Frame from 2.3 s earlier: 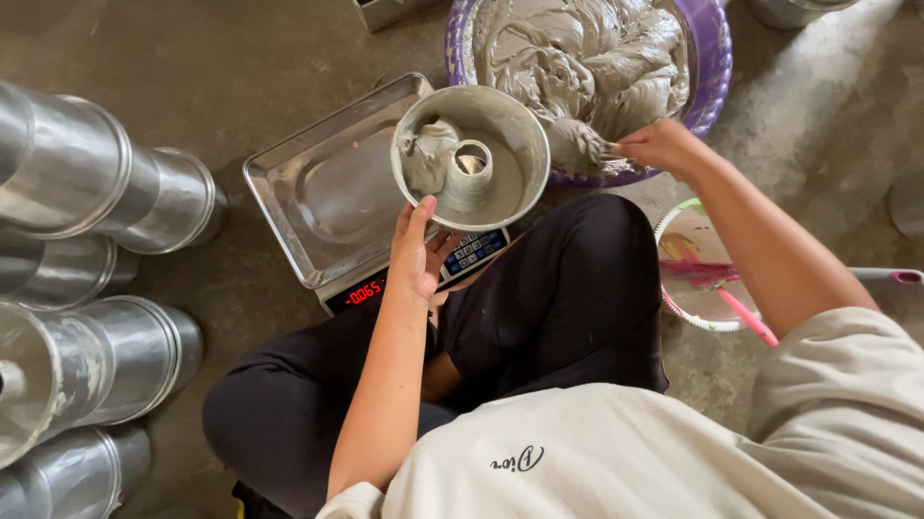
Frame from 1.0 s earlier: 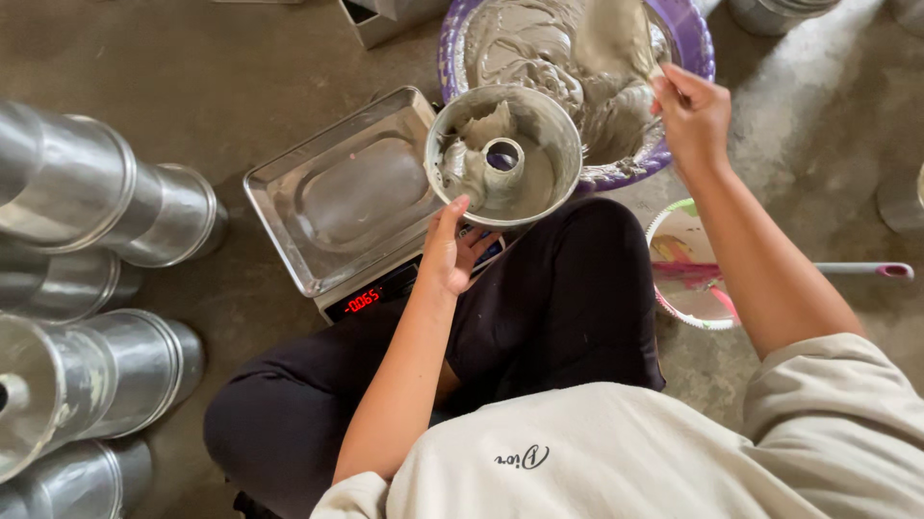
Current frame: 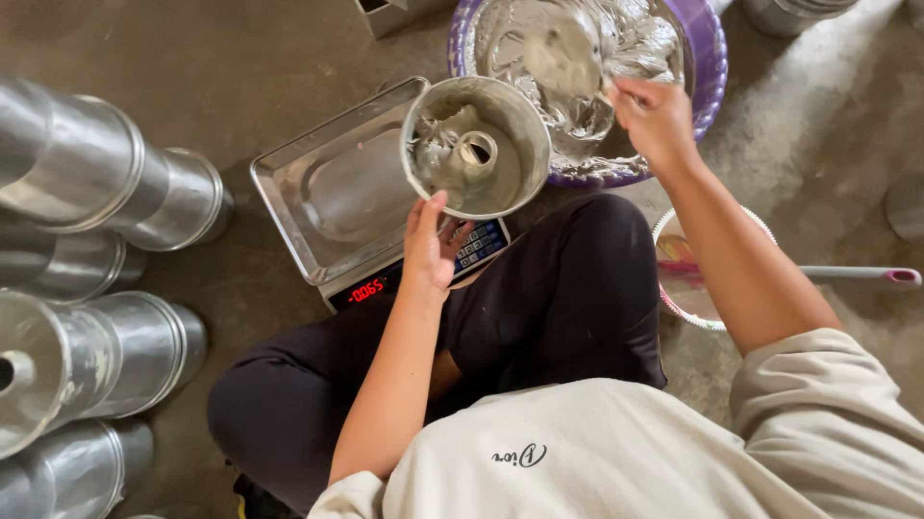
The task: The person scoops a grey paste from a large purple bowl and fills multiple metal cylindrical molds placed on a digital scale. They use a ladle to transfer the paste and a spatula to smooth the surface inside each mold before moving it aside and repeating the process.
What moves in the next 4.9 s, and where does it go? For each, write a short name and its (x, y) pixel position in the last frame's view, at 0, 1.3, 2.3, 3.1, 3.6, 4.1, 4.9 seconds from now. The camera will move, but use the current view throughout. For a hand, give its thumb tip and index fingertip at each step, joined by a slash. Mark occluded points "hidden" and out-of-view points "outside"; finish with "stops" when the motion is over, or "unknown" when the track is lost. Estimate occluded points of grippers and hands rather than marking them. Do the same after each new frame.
metal tube cake mold: (475, 148) (351, 180) (355, 176) (367, 180) (340, 162) (332, 180) (351, 186)
white paste-coated spatula: (575, 65) (399, 98) (340, 195) (313, 163) (297, 143) (321, 131) (321, 166)
left hand: (438, 198)/(432, 195) (286, 256)/(278, 249) (334, 228)/(327, 220) (310, 197)/(310, 188) (302, 213)/(301, 206) (352, 236)/(352, 240) (300, 202)/(290, 199)
right hand: (611, 91)/(611, 74) (419, 116)/(405, 119) (352, 169)/(352, 173) (325, 193)/(314, 184) (313, 121)/(300, 103) (329, 105)/(342, 88) (322, 140)/(329, 132)

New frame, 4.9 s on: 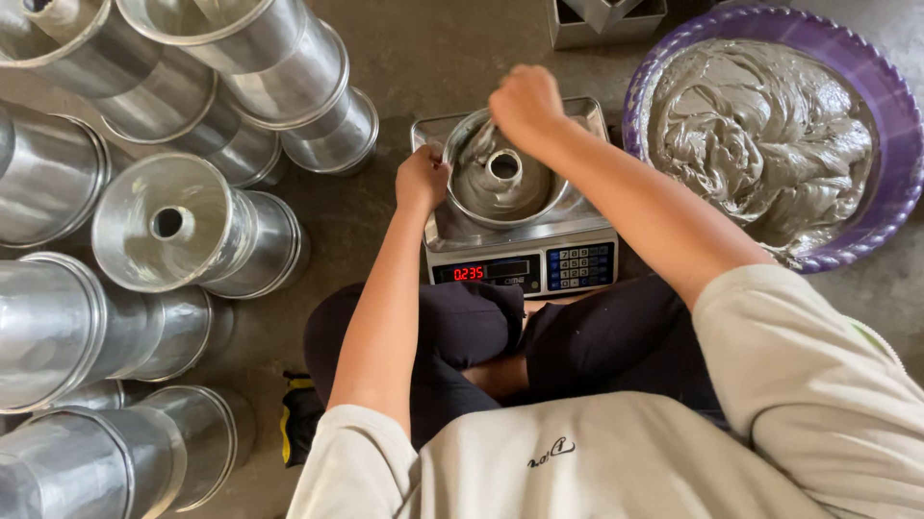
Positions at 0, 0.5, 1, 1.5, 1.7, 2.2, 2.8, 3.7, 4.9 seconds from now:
metal tube cake mold: (502, 167) (514, 169) (514, 169) (514, 169) (514, 169) (514, 169) (514, 169) (514, 169) (383, 13)
white paste-coated spatula: (487, 138) (571, 155) (603, 121) (584, 139) (588, 138) (806, 200) (793, 239) (901, 180) outside
left hand: (446, 163)/(436, 157) (515, 224)/(516, 229) (407, 201)/(405, 206) (421, 208)/(422, 210) (441, 206)/(439, 208) (695, 242)/(690, 239) (747, 240)/(744, 237) (461, 211)/(433, 201) (402, 48)/(397, 55)
right hand: (500, 115)/(509, 111) (606, 149)/(618, 160) (628, 159)/(605, 156) (613, 166)/(573, 172) (616, 168)/(583, 174) (833, 258)/(835, 220) (820, 300)/(805, 263) (882, 229)/(908, 187) outside

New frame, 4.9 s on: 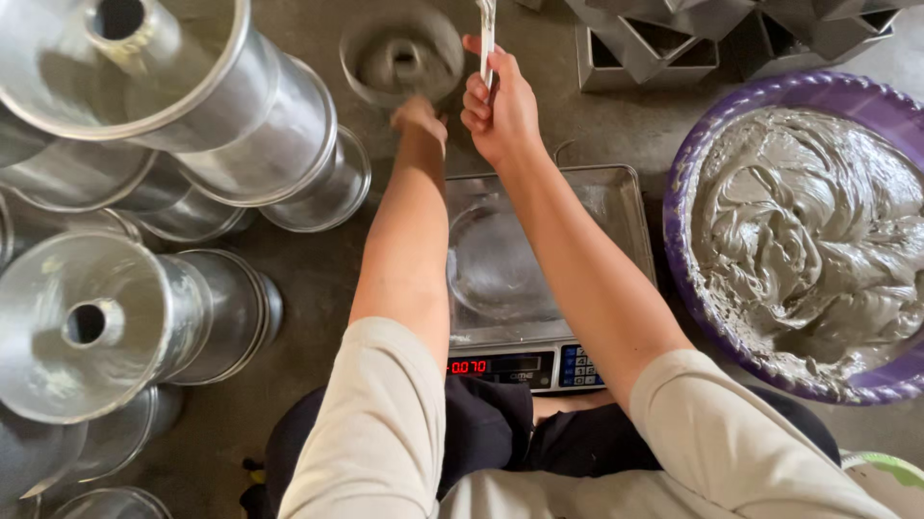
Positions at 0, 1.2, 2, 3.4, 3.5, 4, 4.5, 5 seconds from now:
metal tube cake mold: (401, 58) hidden hidden hidden hidden (428, 29) stops
metal tube cake mold: (84, 324) (129, 308) (481, 288) (656, 316) (660, 318) (713, 337) (754, 381) (729, 346)
white paste-coated spatula: (487, 26) (228, 298) (576, 276) (774, 330) (756, 320) (829, 257) (803, 312) (875, 291)
left hand: (420, 95)/(413, 100) (143, 359)/(153, 365) (425, 316)/(432, 299) (582, 325)/(577, 303) (585, 328)/(579, 302) (631, 334)/(614, 308) (652, 363)/(648, 336) (633, 344)/(633, 326)
right hand: (495, 54)/(471, 42) (275, 343)/(246, 342) (590, 314)/(557, 300) (806, 351)/(814, 349) (787, 348)/(795, 345) (887, 297)/(890, 284) outside/(893, 330) (893, 332)/(892, 325)

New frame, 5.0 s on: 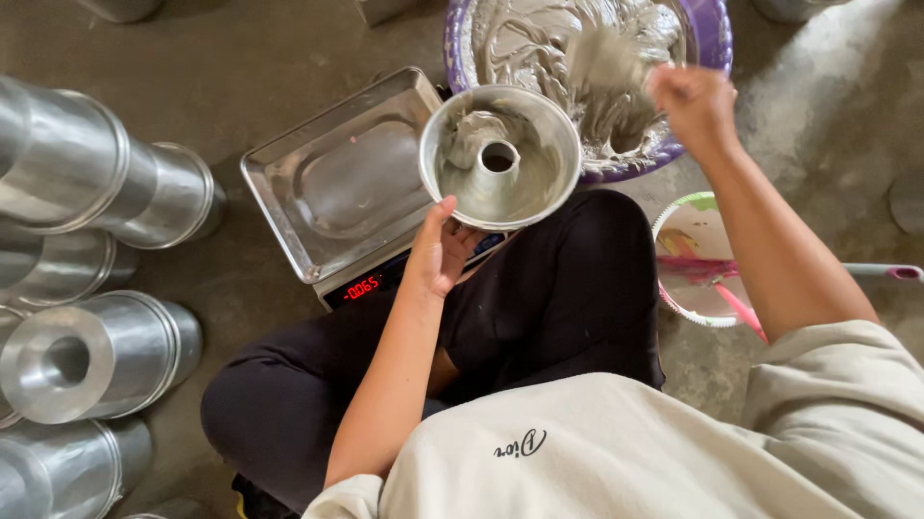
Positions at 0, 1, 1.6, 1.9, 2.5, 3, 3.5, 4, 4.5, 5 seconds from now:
metal tube cake mold: (500, 157) (468, 154) (503, 139) (494, 140) (486, 142) (463, 141) (436, 143) (346, 171) (337, 167) (337, 167)
white paste-coated spatula: (618, 68) (570, 53) (534, 98) (588, 33) (630, 139) (588, 76) (472, 87) (389, 118) (386, 85) (379, 115)
left hand: (449, 200)/(462, 191) (430, 203)/(435, 192) (482, 203)/(455, 183) (480, 200)/(458, 185) (472, 208)/(453, 184) (469, 208)/(437, 186) (471, 202)/(423, 195) (383, 207)/(357, 218) (348, 252)/(334, 249) (258, 279)/(240, 269)
right hand: (643, 93)/(643, 88) (614, 78)/(609, 69) (583, 75)/(575, 74) (625, 56)/(619, 51) (663, 121)/(650, 128) (632, 98)/(627, 93) (524, 72)/(536, 76) (436, 110)/(437, 111) (421, 121)/(410, 115) (414, 146)/(401, 142)

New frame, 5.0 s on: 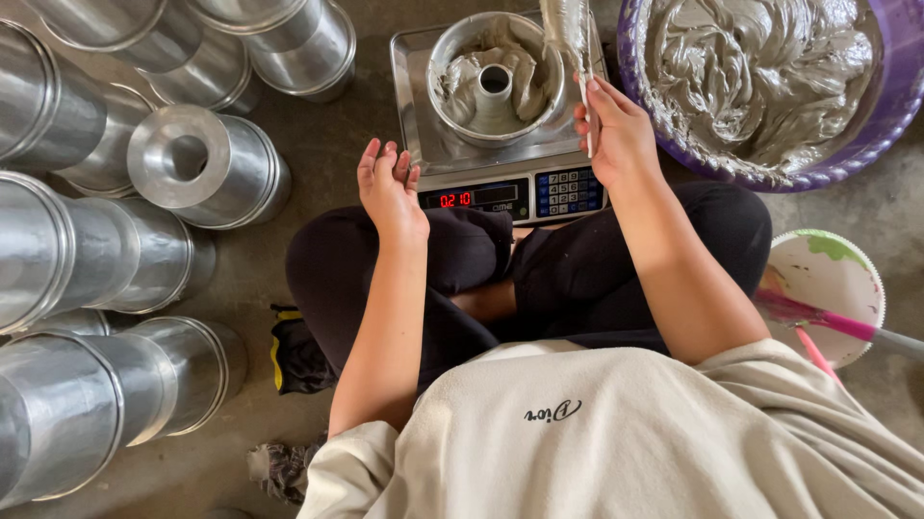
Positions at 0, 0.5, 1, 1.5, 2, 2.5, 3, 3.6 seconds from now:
metal tube cake mold: (494, 79) (494, 79) (494, 79) (494, 79) (494, 79) (494, 79) (494, 79) (493, 101)
white paste-coated spatula: (575, 40) (550, 40) (519, 55) (672, 59) (796, 156) (804, 145) (775, 93) (459, 97)
left hand: (390, 154)/(375, 140) (405, 148)/(397, 138) (426, 151)/(419, 141) (551, 139)/(546, 127) (660, 154)/(662, 143) (657, 153)/(660, 142) (606, 145)/(607, 134) (440, 132)/(434, 120)
right hand: (593, 84)/(578, 77) (574, 82)/(565, 74) (551, 93)/(545, 95) (685, 89)/(685, 76) (839, 196)/(820, 171) (840, 199)/(827, 178) (805, 145)/(806, 116) (480, 81)/(478, 78)

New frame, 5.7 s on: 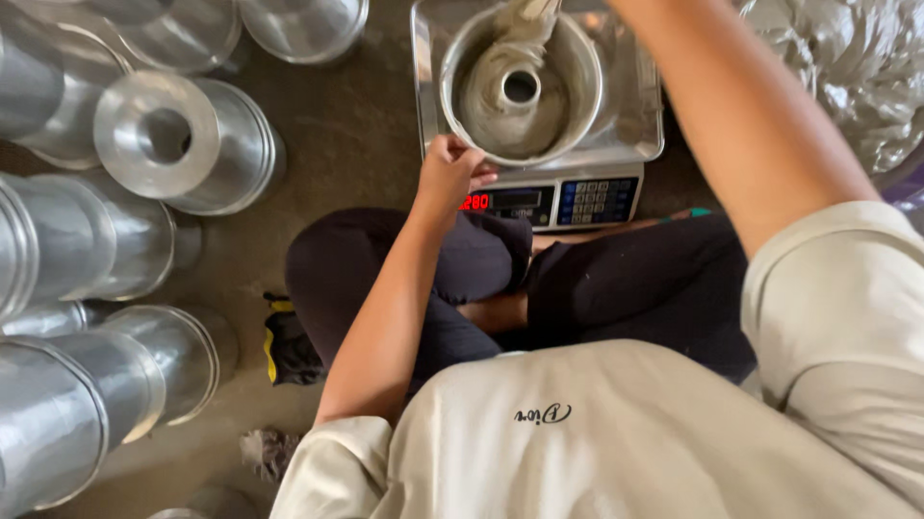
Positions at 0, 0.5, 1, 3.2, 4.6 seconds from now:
metal tube cake mold: (520, 87) (508, 63) (509, 75) hidden hidden
metal tube cake mold: (173, 138) (173, 138) (173, 138) (173, 138) (404, 52)
left hand: (473, 145)/(466, 138) (451, 112)/(445, 108) (456, 122)/(449, 115) (456, 50)/(448, 22) (364, 42)/(351, 11)

